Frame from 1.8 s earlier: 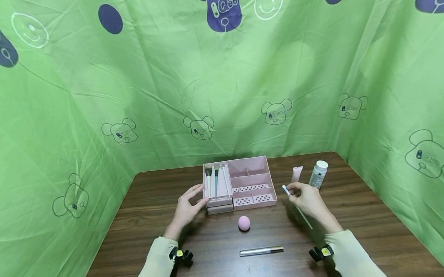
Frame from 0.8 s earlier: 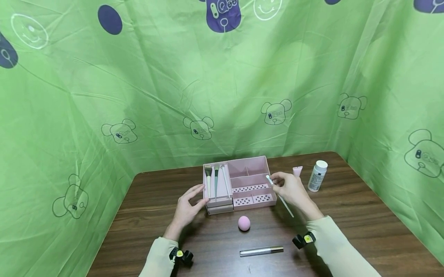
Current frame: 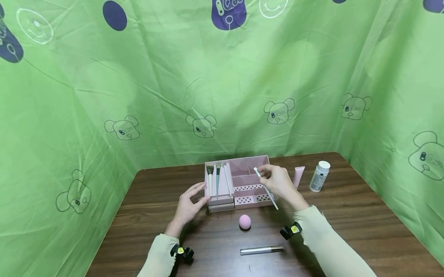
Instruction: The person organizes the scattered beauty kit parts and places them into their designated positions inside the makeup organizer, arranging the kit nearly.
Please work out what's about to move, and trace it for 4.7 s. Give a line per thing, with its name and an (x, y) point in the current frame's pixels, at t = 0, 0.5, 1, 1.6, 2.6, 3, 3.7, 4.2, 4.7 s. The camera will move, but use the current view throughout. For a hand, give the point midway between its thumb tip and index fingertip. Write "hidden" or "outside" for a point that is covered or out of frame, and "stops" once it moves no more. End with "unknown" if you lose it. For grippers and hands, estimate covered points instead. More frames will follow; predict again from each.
slim white makeup brush with fluffy white tip: (266, 189) (259, 184) (254, 180) (246, 177) (239, 173) (234, 172) (229, 173) (227, 175) (226, 178)
right hand: (259, 175) (251, 170) (247, 166) (239, 164) (231, 160) (227, 160) (223, 161) (221, 164) (223, 166)

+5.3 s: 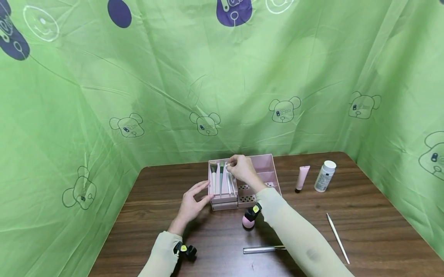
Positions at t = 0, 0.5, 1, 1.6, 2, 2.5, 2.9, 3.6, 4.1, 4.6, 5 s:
right hand: (227, 165) (232, 165) (237, 165) (252, 167) (262, 173) (274, 177) (281, 179) (295, 186) (303, 189) (309, 194) (315, 198)

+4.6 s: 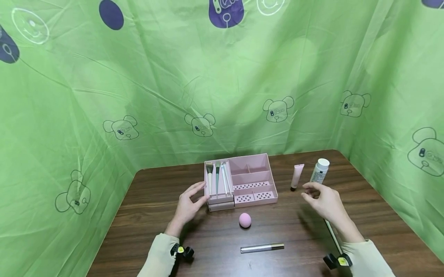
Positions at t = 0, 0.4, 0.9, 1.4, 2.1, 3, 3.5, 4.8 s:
slim white makeup brush with fine tip: (332, 232) (332, 232) (332, 232) (332, 232) (332, 232) (333, 235) (330, 232) (302, 209)
right hand: (304, 192) (310, 196) (318, 200) (323, 205) (323, 210) (325, 217) (323, 216) (295, 193)

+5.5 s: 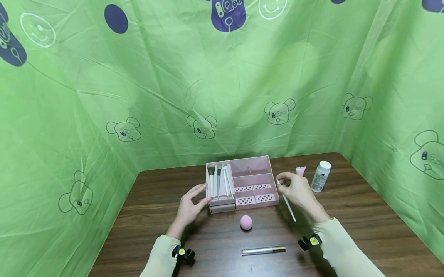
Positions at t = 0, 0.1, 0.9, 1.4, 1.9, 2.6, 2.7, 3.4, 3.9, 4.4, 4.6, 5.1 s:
slim white makeup brush with fine tip: (286, 200) (284, 199) (265, 189) (255, 185) (247, 180) (239, 178) (237, 177) (228, 175) (223, 176) (220, 177) (219, 179) (217, 180)
right hand: (279, 183) (277, 182) (259, 173) (248, 168) (240, 164) (232, 161) (230, 161) (221, 159) (216, 159) (213, 163) stops

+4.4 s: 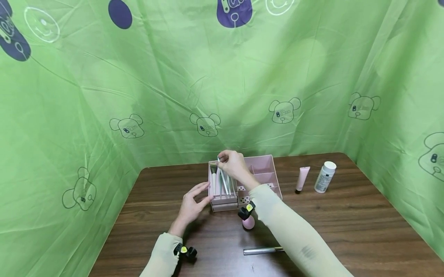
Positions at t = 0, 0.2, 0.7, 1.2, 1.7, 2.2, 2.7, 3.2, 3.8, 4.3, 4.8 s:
right hand: (217, 161) (216, 162) (215, 164) (218, 164) (222, 163) (223, 163) (230, 164) (237, 168) (245, 172) (252, 178) (259, 184)

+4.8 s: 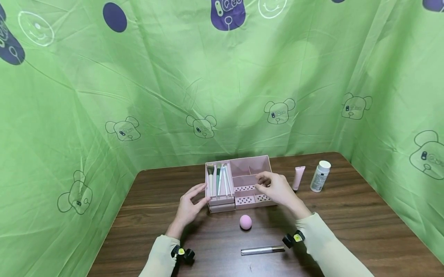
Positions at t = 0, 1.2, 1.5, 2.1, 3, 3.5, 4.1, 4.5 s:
right hand: (255, 184) (262, 200) (261, 205) (261, 215) (259, 227) (258, 232) (258, 240) (260, 244)

